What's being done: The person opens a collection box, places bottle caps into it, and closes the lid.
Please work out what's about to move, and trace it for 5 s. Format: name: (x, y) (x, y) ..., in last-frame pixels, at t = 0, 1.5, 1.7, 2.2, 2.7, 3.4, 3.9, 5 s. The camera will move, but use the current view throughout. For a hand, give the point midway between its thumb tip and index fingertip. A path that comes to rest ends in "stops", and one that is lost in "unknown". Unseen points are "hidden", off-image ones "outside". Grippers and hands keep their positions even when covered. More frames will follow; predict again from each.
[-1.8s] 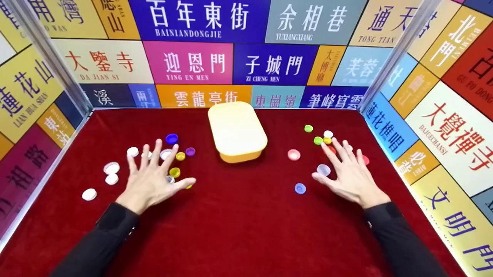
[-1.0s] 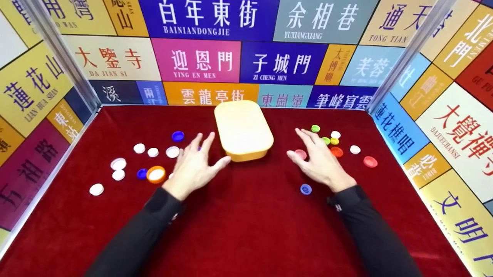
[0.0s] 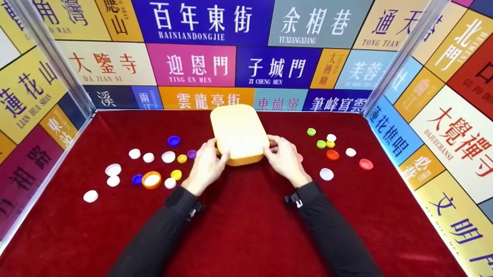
yellow plastic box: (240, 142) (242, 152) (243, 155) (245, 163) (246, 172) (248, 180) (246, 182) (248, 178)
yellow plastic lid: (240, 131) (241, 144) (242, 147) (245, 156) (245, 166) (248, 174) stops
left hand: (227, 142) (228, 153) (230, 158) (234, 168) (239, 178) (217, 150) (212, 164) (215, 172)
right hand: (269, 137) (272, 150) (273, 154) (275, 163) (278, 170) (282, 170) (285, 163) (284, 153)

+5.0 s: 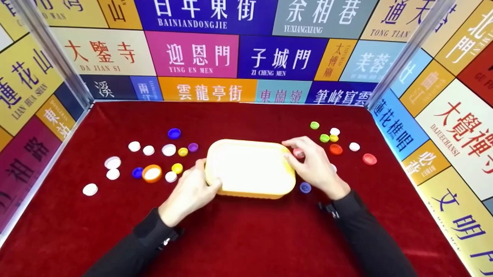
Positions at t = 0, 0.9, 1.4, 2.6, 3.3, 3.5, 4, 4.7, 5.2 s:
yellow plastic lid: (250, 167) (250, 167) (250, 166) (253, 154) (260, 112) (270, 103) (278, 111) (277, 121) (278, 122)
left hand: (218, 167) (216, 163) (217, 161) (214, 154) (217, 160) stops
right hand: (288, 147) (280, 189) (280, 186) (288, 161) (296, 121) (300, 113) (302, 114) (307, 127) (307, 127)

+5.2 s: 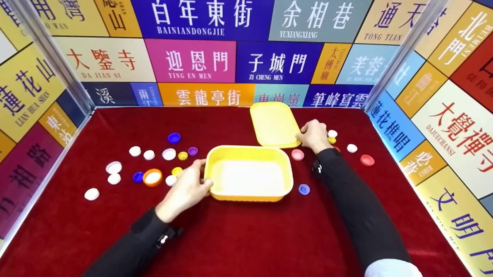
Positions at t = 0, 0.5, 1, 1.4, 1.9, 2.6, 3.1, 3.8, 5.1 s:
translucent white bottle cap: (326, 170) (326, 170) (326, 170) (326, 170) (327, 171) (325, 170) (312, 160) (269, 164) (264, 176)
right hand: (304, 130) (305, 126) (307, 132) (313, 153) (324, 167) (324, 166) (310, 156) (269, 162) (269, 158)

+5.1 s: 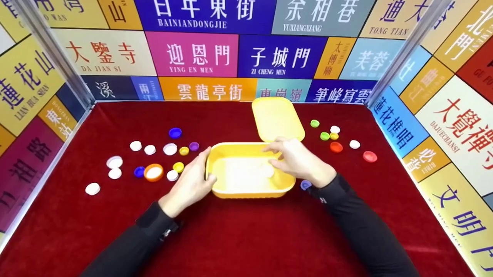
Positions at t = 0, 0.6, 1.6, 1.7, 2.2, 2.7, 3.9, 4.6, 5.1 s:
pink bottle cap: (299, 151) (299, 151) (299, 151) (299, 151) (296, 138) (267, 144) (251, 173) stops
right hand: (271, 153) (296, 138) (300, 147) (299, 147) (295, 135) (266, 144) (251, 162) (267, 135) (292, 116)

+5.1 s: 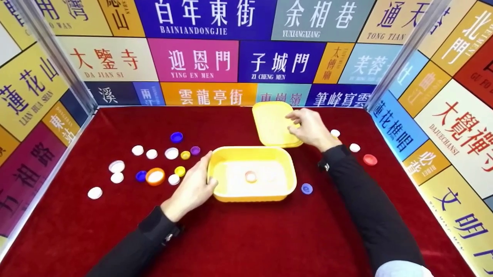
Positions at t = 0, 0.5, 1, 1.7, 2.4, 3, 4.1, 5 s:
green bottle cap: (314, 128) (314, 128) (313, 129) (313, 126) (287, 140) (272, 171) (267, 175) (267, 175)
right hand: (292, 120) (309, 118) (314, 126) (313, 122) (285, 138) (272, 169) (275, 160) (317, 136)

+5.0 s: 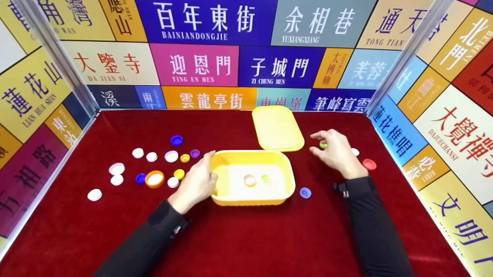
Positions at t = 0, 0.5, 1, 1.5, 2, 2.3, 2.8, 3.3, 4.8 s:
red-orange bottle cap: (335, 155) (335, 155) (334, 153) (333, 153) (324, 146) (311, 147) (287, 158) (273, 177) (278, 191)
right hand: (316, 140) (334, 145) (334, 149) (332, 150) (322, 144) (309, 145) (286, 156) (274, 176) (293, 145)

